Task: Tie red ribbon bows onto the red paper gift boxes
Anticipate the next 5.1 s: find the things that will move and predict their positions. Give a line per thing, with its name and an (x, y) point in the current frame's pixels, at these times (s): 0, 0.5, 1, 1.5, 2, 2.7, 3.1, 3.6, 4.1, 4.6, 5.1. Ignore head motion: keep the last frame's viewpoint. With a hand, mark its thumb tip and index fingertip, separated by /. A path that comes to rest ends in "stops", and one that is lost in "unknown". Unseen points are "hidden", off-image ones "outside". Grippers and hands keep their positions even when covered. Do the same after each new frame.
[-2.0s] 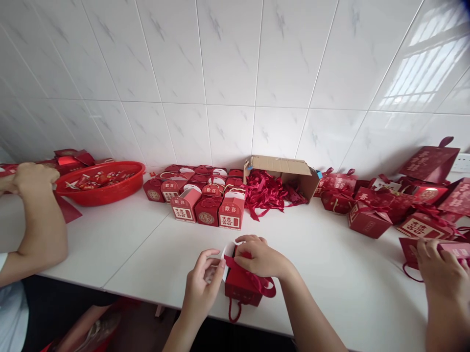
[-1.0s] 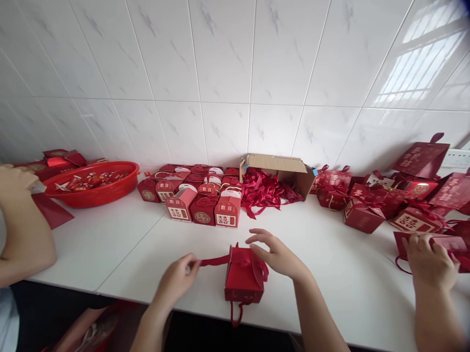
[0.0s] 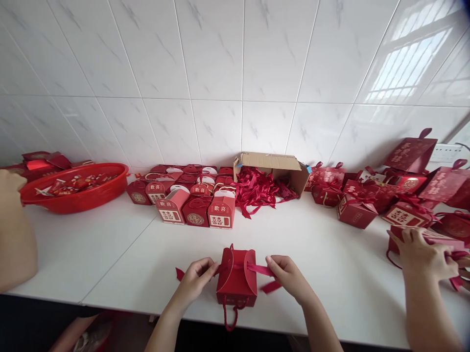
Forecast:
red satin ribbon: (239, 266) (238, 268) (239, 266) (246, 264) (246, 262) (244, 267) (243, 267) (242, 229) (236, 235) stops
left hand: (220, 261)/(211, 277) (220, 263)/(207, 275) (217, 265)/(209, 264) (222, 291)/(223, 275) (199, 263)/(202, 255) (191, 225)/(192, 220) (225, 213)/(224, 207) (249, 223)/(237, 192) (233, 225)/(236, 215) (223, 219)/(235, 222) (218, 214)/(230, 216)
right hand: (266, 259)/(269, 270) (265, 259)/(265, 258) (267, 257)/(269, 273) unknown

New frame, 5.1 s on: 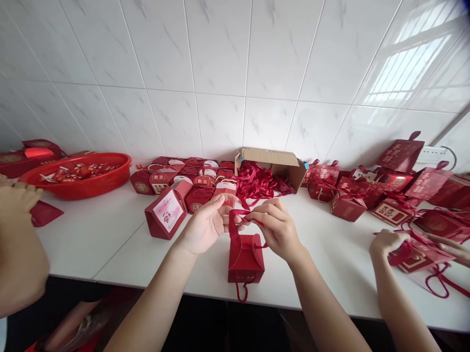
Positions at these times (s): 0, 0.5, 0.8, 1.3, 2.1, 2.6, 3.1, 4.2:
red satin ribbon: (239, 216) (246, 213) (245, 247) (246, 247) (246, 247) (248, 246) (251, 240) (249, 235)
left hand: (225, 197)/(235, 199) (226, 210)/(223, 192) (182, 234)/(179, 223) (233, 246)/(228, 234) (238, 251)/(224, 257) (234, 246)/(227, 237) (242, 234)/(237, 222) (247, 230)/(252, 233)
right hand: (259, 217)/(244, 218) (272, 216)/(262, 213) (314, 248)/(311, 256) (271, 237)/(268, 233) (261, 243)/(272, 257) (272, 237)/(273, 254) (262, 241)/(258, 234) (242, 249)/(241, 256)

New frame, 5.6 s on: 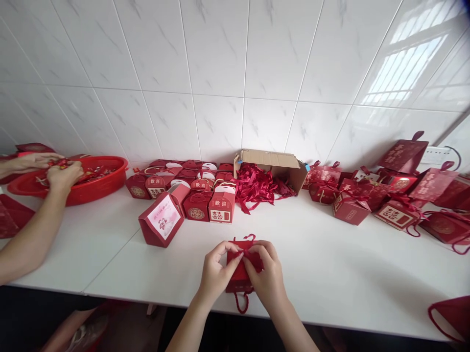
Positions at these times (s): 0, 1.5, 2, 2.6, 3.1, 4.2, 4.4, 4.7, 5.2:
red satin ribbon: (242, 253) (246, 265) (243, 263) (241, 264) (242, 264) stops
left hand: (239, 253)/(238, 256) (238, 256)/(242, 259) (234, 258)/(237, 260) (228, 251)/(231, 254) (234, 256)/(236, 260) (243, 251)/(233, 259) (244, 253)/(238, 263) (247, 255)/(247, 256) (246, 263)/(245, 261)
right hand: (249, 257)/(248, 255) (257, 280)/(249, 274) (255, 255)/(245, 259) (247, 273)/(234, 273) (250, 270)/(234, 278) (253, 257)/(248, 254) (253, 255)/(249, 252) (252, 254)/(250, 252) (264, 243)/(267, 242)

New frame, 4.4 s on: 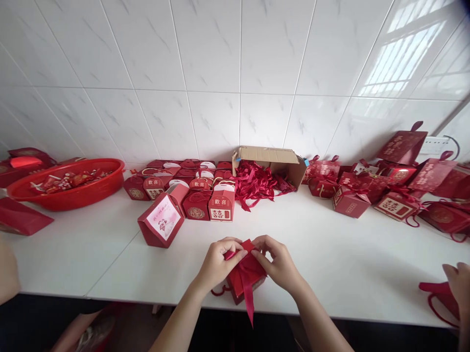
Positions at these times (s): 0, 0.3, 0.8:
left hand: (245, 250)/(239, 260) (248, 252)/(248, 254) (248, 260)/(246, 258)
right hand: (255, 252)/(251, 249) (253, 251)/(251, 249) (265, 239)/(268, 239)

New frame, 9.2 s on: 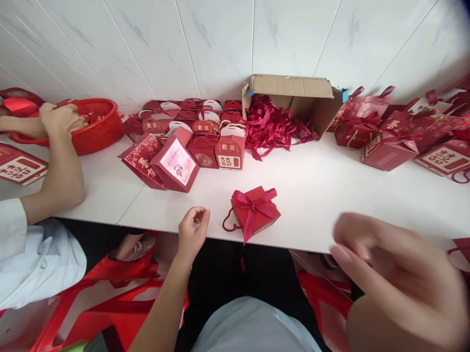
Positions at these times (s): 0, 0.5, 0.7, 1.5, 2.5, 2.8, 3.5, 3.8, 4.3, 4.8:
left hand: (208, 212)/(208, 214) (244, 195)/(238, 196) (244, 194)/(241, 198) (249, 201)/(251, 197) (251, 204)/(255, 204) (251, 204)/(255, 203) (241, 193)/(249, 192) (242, 197)/(243, 204) (251, 198)/(248, 202) (255, 202)/(243, 206)
right hand: (332, 249)/(354, 269) (268, 189)/(273, 199) (270, 187)/(273, 198) (275, 218)/(274, 209) (266, 225)/(260, 212) (266, 223)/(263, 217) (297, 201)/(286, 190) (272, 199)/(267, 193) (264, 200)/(263, 200) (268, 199)/(269, 199)

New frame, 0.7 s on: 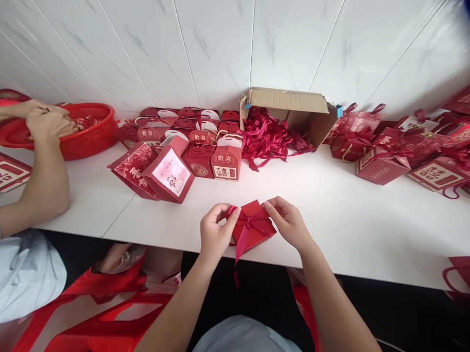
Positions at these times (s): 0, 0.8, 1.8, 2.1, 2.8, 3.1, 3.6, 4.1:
left hand: (240, 209)/(237, 213) (245, 218)/(248, 213) (248, 220)/(251, 220) (248, 220)/(251, 219) (237, 209)/(245, 207) (238, 213)/(238, 220) (247, 214)/(244, 218) (252, 219)/(239, 222)
right hand: (267, 203)/(269, 215) (272, 237)/(271, 228) (262, 244)/(256, 229) (263, 242)/(259, 234) (294, 219)/(283, 206) (269, 216)/(264, 209) (260, 217)/(260, 216) (265, 216)/(266, 216)

